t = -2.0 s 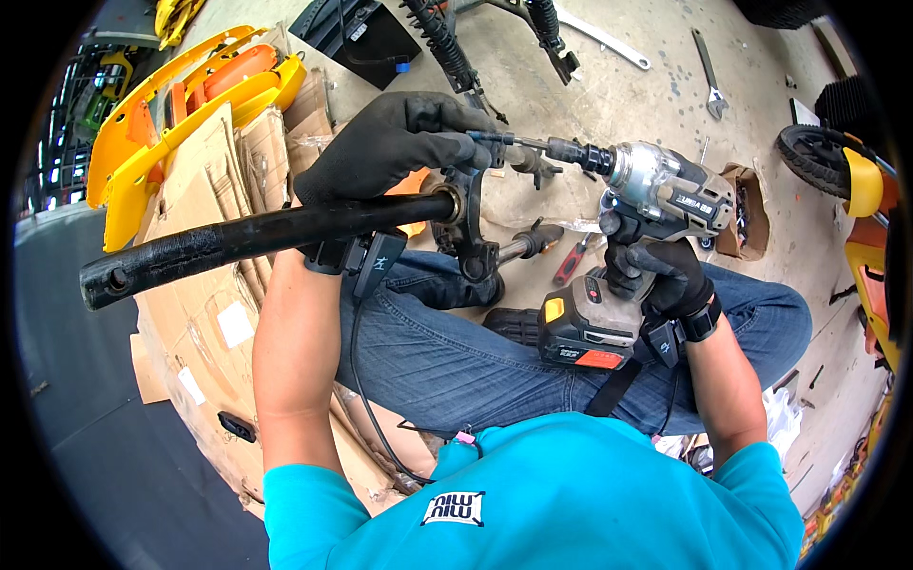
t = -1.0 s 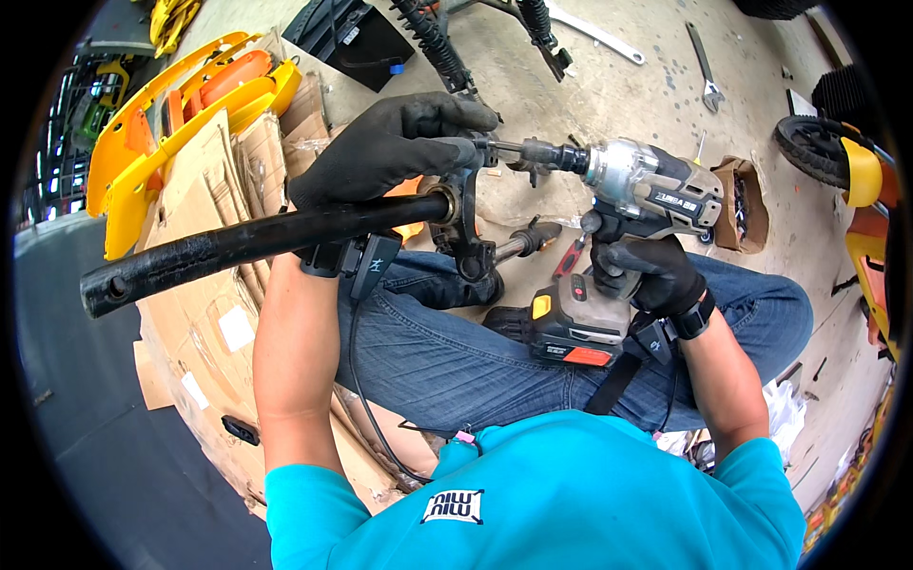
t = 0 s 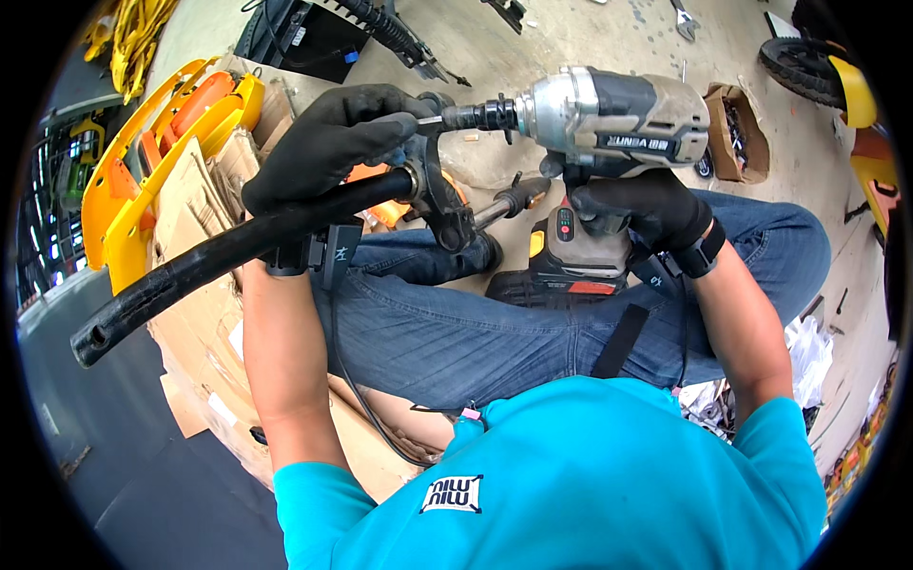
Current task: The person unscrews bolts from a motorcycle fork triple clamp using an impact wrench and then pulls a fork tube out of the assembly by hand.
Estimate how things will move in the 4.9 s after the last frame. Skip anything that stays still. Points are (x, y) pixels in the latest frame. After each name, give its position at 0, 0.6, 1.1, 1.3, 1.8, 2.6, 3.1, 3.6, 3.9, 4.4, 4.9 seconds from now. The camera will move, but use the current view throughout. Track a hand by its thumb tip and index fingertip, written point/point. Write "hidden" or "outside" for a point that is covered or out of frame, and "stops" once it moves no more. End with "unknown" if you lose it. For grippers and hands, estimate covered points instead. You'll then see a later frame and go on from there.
cordless impact wrench: (611, 145) (566, 140) (566, 143) (549, 161) (529, 179) (606, 2) (589, 14) (623, 49) (628, 58) stops
black socket adapter with hex bit: (474, 115) (486, 117) (498, 115) (497, 113) (479, 133) (433, 106) (428, 103) (432, 95) (442, 71) (415, 93) (432, 104)
black triple clamp with steering stem: (349, 198) (346, 205) (343, 207) (341, 211) (344, 214) (337, 214) (334, 225) (339, 218) (345, 203) (333, 216) (332, 220)
left hand: (399, 125)/(416, 124) (407, 126)/(421, 128) (406, 125)/(425, 122) (407, 123)/(431, 119) (410, 133)/(426, 136) (370, 114)/(384, 117) (370, 115)/(390, 119) (366, 102)/(385, 110) (368, 84)/(385, 98) (373, 84)/(403, 85) (385, 104)/(405, 97)
right hand: (587, 198)/(560, 165) (592, 194)/(565, 154) (606, 191)/(584, 153) (606, 188)/(584, 154) (585, 199)/(569, 151) (621, 55)/(619, 40) (601, 30)/(609, 19) (616, 85)/(623, 65) (675, 92)/(678, 83) (426, 103)/(429, 107) (439, 117)/(453, 119)

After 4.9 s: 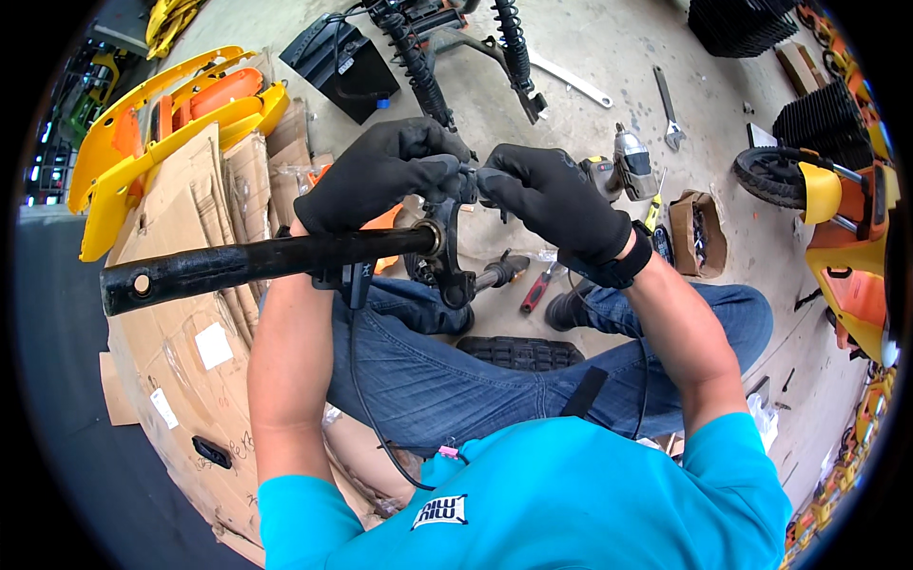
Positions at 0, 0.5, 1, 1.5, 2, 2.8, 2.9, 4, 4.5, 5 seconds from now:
black socket adapter with hex bit: (482, 174) (488, 184) (513, 150) (469, 184) (484, 201) (506, 208) (499, 208) (493, 201) stops
left hand: (449, 161)/(463, 161) (458, 162)/(462, 174) (427, 127)/(436, 131) (409, 117)/(416, 109) (422, 130)/(428, 124) (431, 142)/(437, 137) (432, 138)/(438, 133) (429, 147)/(436, 139) stops
right hand: (488, 186)/(493, 190) (495, 188)/(499, 210) (523, 163)/(528, 179) (476, 195)/(489, 199) (488, 212)/(494, 215) (514, 221)/(516, 220) (515, 219)/(523, 223) (502, 211)/(501, 217) (509, 202)/(497, 189) (497, 199)/(496, 190)

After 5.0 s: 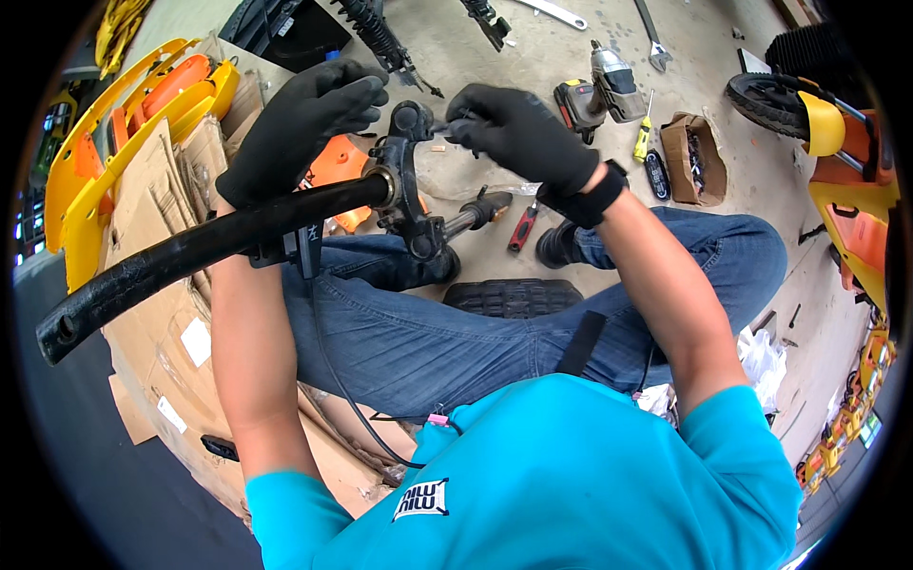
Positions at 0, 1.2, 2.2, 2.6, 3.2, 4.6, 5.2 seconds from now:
cordless impact wrench: (605, 90) (605, 90) (598, 89) (581, 52) (511, 107) (552, 118) (613, 56)
black socket adapter with hex bit: (454, 130) (447, 126) (393, 79) (399, 78) (394, 76) (464, 73) (589, 2)
left hand: (368, 82)/(380, 76) (411, 122)/(426, 106) (348, 47)/(364, 54) (347, 52)/(374, 44) (350, 63)/(381, 47) (371, 61)/(392, 75) (366, 72)/(385, 70)
right hand: (457, 131)/(456, 122) (450, 32)/(405, 79) (591, 94)/(624, 79) (608, 89)/(608, 17) (536, 164)/(538, 50) (587, 166)/(587, 63) (611, 58)/(635, 36)

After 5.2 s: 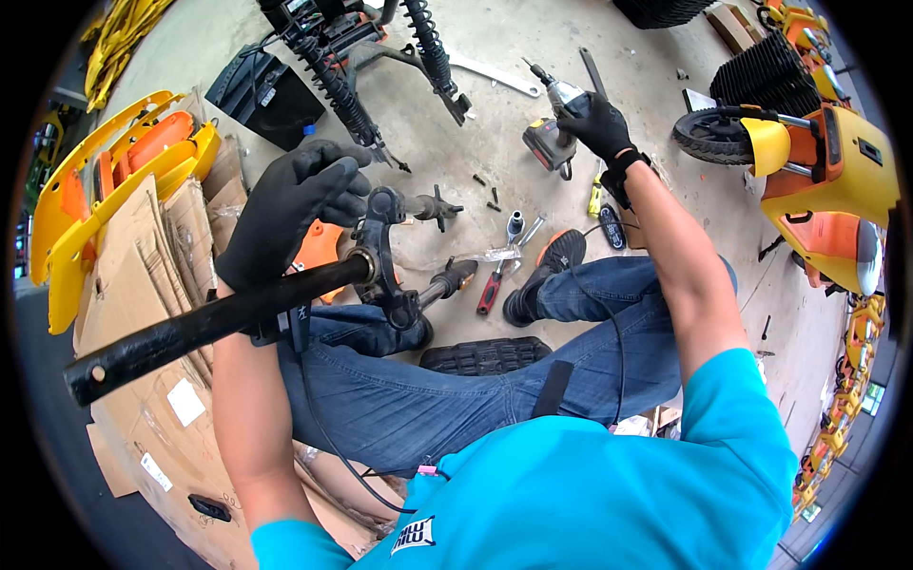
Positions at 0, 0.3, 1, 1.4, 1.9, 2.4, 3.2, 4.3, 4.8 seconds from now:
black socket adapter with hex bit: (539, 73) (549, 89) stops
black triple clamp with steering stem: (314, 284) (322, 282) (325, 275) (298, 277) (305, 274) (319, 274) (322, 239) (274, 194) (275, 191)
fork tube with orange reflector: (447, 282) (447, 282) (447, 282) (447, 282) (447, 282) (453, 278) (465, 271) (420, 256) (421, 258)
black and chrome fork tube: (424, 207) (424, 207) (424, 207) (424, 207) (424, 207) (424, 207) (439, 199) (410, 186) (412, 186)
left hand: (349, 162)/(363, 158) (350, 164)/(365, 160) (320, 151)/(332, 142) (298, 159)/(310, 146) (299, 162)/(311, 152) (331, 147)/(344, 140) (371, 298)/(380, 274) (357, 205)/(364, 218) (354, 214)/(362, 208)
right hand: (560, 124)/(582, 99) (563, 140)/(586, 122) (398, 384)/(348, 362) (369, 378)/(338, 353) (357, 397)/(331, 369) (397, 330)/(403, 262) (398, 313)/(396, 268) (432, 277)/(434, 255) (433, 269)/(435, 255)

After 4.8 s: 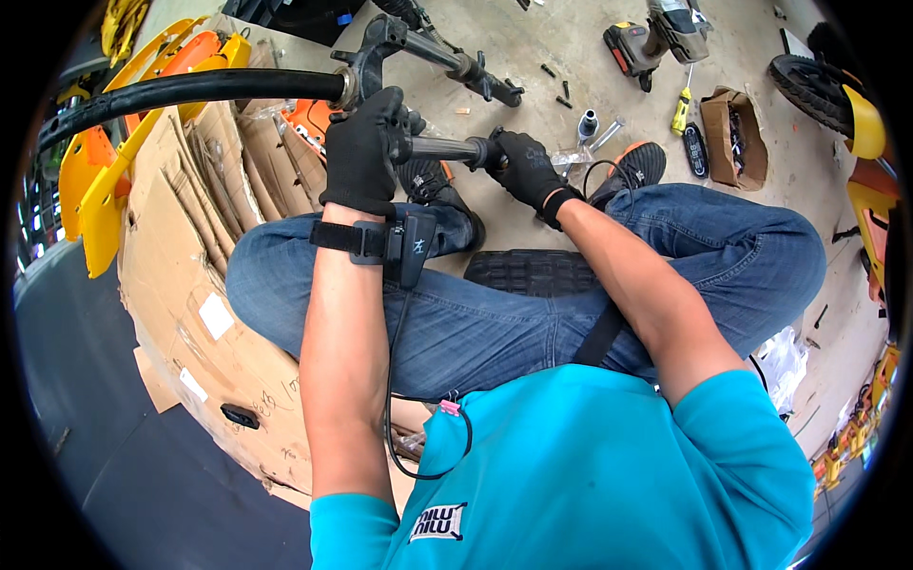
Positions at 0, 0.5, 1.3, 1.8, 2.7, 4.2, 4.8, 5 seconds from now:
black triple clamp with steering stem: (292, 84) (297, 65) (319, 52) (309, 74) (317, 54) (339, 51) (248, 83) (174, 114)
fork tube with orange reflector: (479, 151) (480, 144) (479, 140) (551, 103) (553, 123) (558, 148) stops
black and chrome fork tube: (466, 70) (470, 65) (478, 64) (470, 68) (472, 69) (496, 66) (474, 59) (460, 49)
left hand: (389, 101)/(402, 93) (409, 104)/(412, 76) (429, 76)/(444, 86) (407, 84)/(418, 83) (428, 81)/(439, 93) (448, 94)/(450, 97) (376, 138)/(389, 115) (291, 150)/(316, 128)
right hand: (491, 164)/(495, 149) (474, 164)/(467, 110) (449, 141)/(458, 133) (518, 93)/(527, 93) (548, 90)/(561, 112) (485, 93)/(495, 45) (438, 68)/(458, 67) (399, 65)/(429, 52)

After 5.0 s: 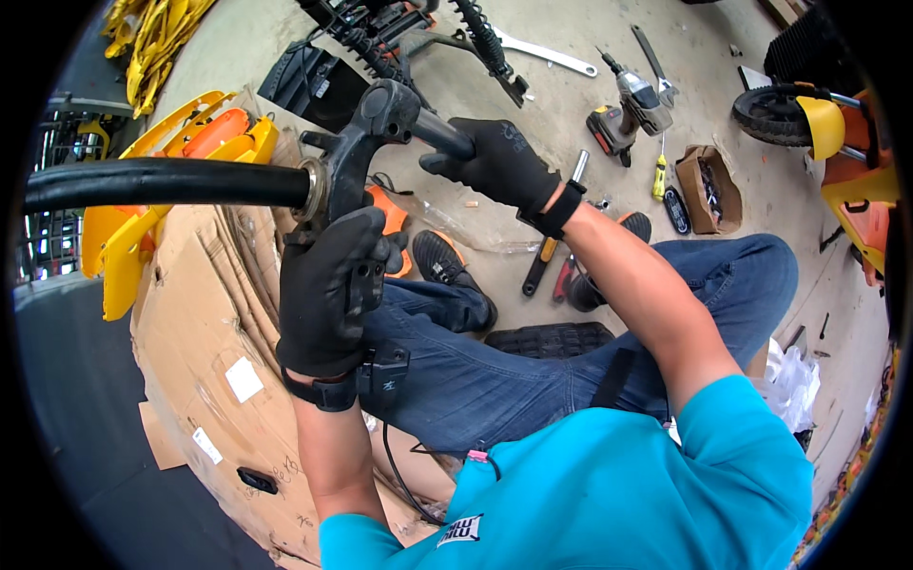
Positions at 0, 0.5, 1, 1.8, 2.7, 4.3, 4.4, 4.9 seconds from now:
black triple clamp with steering stem: (257, 184) (228, 240) (243, 241) (184, 358) (308, 201) (513, 283) (516, 280) (518, 262)
black and chrome fork tube: (471, 151) (514, 174) (534, 184) (553, 165) (540, 183) (541, 196) stops
left hand: (359, 231)/(376, 216) (305, 255)/(316, 218) (287, 223)/(317, 199) (235, 317)/(227, 318) (394, 244)/(415, 235) (478, 271)/(496, 277) (480, 270)/(493, 268) (479, 287)/(475, 242)
right hand: (429, 167)/(450, 156) (484, 178)/(500, 178) (520, 171)/(522, 172) (539, 154)/(538, 150) (530, 155)/(541, 170) (576, 270)/(554, 242) (571, 257)/(554, 233) (573, 206)/(555, 200)

